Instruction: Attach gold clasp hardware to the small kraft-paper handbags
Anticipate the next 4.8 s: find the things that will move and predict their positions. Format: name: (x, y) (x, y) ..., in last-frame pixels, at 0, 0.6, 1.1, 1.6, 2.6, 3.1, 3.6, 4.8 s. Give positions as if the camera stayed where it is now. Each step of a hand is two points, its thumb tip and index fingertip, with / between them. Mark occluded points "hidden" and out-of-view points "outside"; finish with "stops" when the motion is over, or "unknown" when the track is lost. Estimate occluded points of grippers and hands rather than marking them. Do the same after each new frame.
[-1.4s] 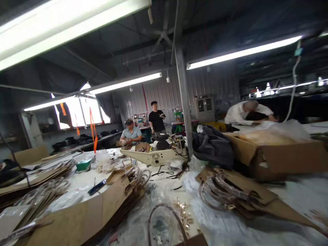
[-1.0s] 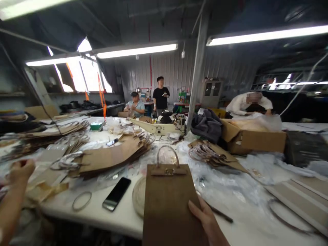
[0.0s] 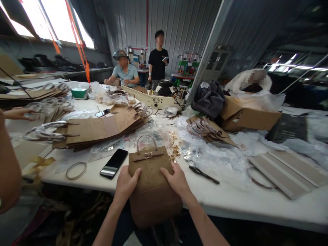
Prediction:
small brown kraft-paper handbag: (153, 183) (157, 183) (171, 194) (171, 193) (166, 189) (170, 192) (174, 189) (173, 190)
left hand: (140, 168)/(135, 171) (144, 168)/(137, 172) (155, 179)/(151, 189) (153, 174)/(147, 184) (154, 161)/(152, 163) (155, 164)/(152, 163) (161, 160)/(159, 162) (159, 163)/(160, 165)
right hand: (163, 167)/(165, 164) (167, 169)/(167, 162) (185, 182)/(185, 182) (184, 181)/(187, 168) (175, 173)/(183, 160) (185, 173)/(186, 168) (179, 155)/(177, 155) (178, 155)/(180, 156)

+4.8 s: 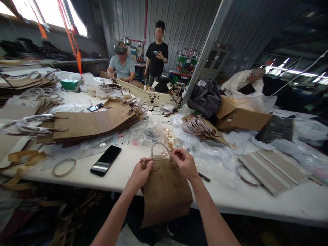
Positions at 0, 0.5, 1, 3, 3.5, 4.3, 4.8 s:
small brown kraft-paper handbag: (165, 189) (163, 194) (165, 196) hidden (162, 160) (168, 181) (169, 190)
gold twist clasp: (172, 153) (164, 164) (166, 163) hidden hidden (172, 167) (177, 155)
left hand: (152, 161)/(153, 163) (153, 158)/(158, 151) (165, 161)/(166, 157) unknown
right hand: (172, 154)/(173, 154) (166, 165)/(166, 166) (167, 166)/(165, 161) unknown

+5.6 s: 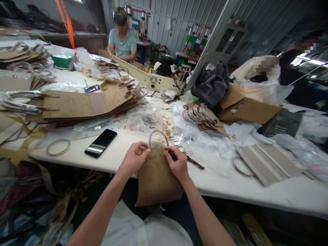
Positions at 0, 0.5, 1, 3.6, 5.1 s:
small brown kraft-paper handbag: (157, 176) (157, 176) (158, 176) (159, 177) (165, 166)
gold twist clasp: (166, 151) (163, 153) (163, 154) (159, 156) (160, 156)
left hand: (148, 150)/(148, 147) (148, 149)/(144, 146) (149, 153)/(148, 151) (151, 156)/(152, 150) unknown
right hand: (167, 153)/(166, 149) (165, 154)/(163, 148) (165, 156)/(163, 153) (164, 157)/(158, 158) (162, 162)/(164, 151)

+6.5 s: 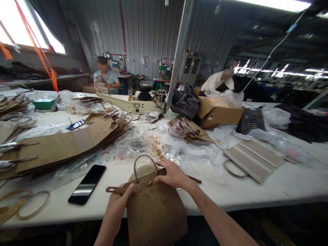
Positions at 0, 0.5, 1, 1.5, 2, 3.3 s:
small brown kraft-paper handbag: (155, 208) (156, 204) (153, 211) (150, 207) (144, 220) (147, 211)
gold twist clasp: (150, 183) (151, 180) (150, 181) (147, 184) hidden (142, 186)
left hand: (136, 183)/(137, 182) (135, 185)/(139, 183) (134, 184)/(138, 183) (130, 186)/(137, 186) (129, 190)/(138, 193) (129, 193)/(130, 191)
right hand: (156, 179)/(156, 167) (157, 145)/(159, 143) (160, 143)/(158, 141) (146, 173)/(145, 167) (136, 189)/(136, 187) (146, 161)/(145, 162)

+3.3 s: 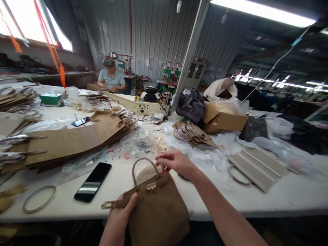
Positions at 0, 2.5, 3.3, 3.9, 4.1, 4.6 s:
small brown kraft-paper handbag: (157, 212) (162, 200) (161, 201) (161, 202) stops
right hand: (157, 162)/(155, 162) (165, 147)/(163, 145) (168, 148)/(164, 147) (164, 151)/(161, 151) (159, 152)/(159, 152) (156, 148)/(149, 149)

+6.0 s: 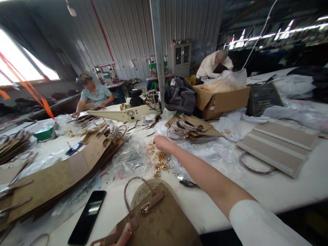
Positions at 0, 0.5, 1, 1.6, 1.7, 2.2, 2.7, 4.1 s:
right hand: (154, 148)/(155, 146) (148, 145)/(149, 142) (146, 145)/(147, 143) (155, 198)/(154, 197) (156, 214)/(156, 219) (155, 212)/(152, 207) (146, 207)/(147, 211) (164, 200)/(160, 201)

